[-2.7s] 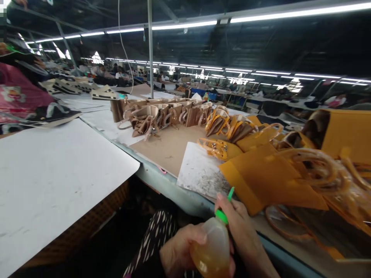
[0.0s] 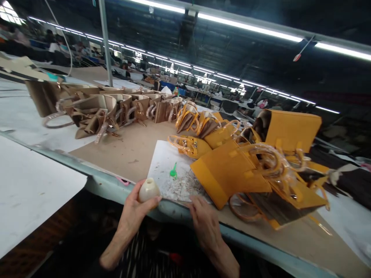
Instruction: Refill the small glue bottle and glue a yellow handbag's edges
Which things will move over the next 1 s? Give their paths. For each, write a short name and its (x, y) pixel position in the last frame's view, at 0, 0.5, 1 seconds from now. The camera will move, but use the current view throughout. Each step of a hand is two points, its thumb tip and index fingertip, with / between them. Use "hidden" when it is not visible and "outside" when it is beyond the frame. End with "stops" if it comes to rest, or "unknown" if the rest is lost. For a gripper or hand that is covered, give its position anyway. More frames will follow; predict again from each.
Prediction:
right hand: (193, 204)/(188, 199) (229, 210)/(228, 209) (223, 209)/(227, 208)

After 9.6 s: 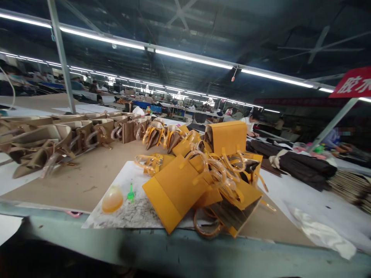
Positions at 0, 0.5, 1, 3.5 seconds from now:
large clear bottle of amber glue: hidden outside (134, 233) (136, 203)
white screw cap: hidden outside (128, 217) hidden

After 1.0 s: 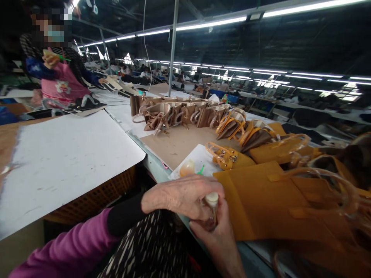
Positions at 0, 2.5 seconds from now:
large clear bottle of amber glue: (210, 215) (209, 187)
left hand: (207, 217)/(219, 209) (221, 173)/(220, 173)
right hand: (193, 220)/(209, 197) (193, 194)/(213, 181)

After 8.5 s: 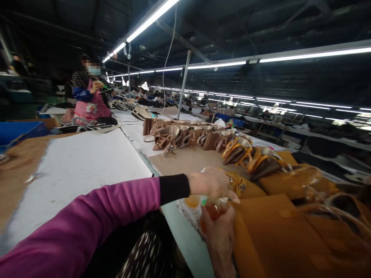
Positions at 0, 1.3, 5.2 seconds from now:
white screw cap: (223, 199) (201, 143) hidden
left hand: (238, 201)/(220, 194) (203, 147)/(201, 146) unknown

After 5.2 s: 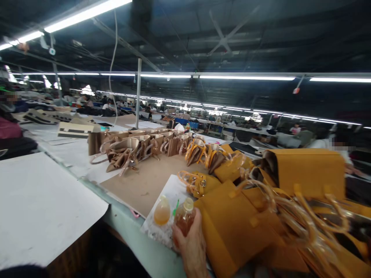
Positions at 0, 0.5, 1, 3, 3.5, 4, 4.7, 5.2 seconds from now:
small translucent glue squeeze bottle: (162, 212) (162, 212) (162, 212) hidden (100, 275) outside outside outside
large clear bottle of amber glue: hidden (184, 220) (184, 229) hidden hidden hidden (118, 234) (114, 231)

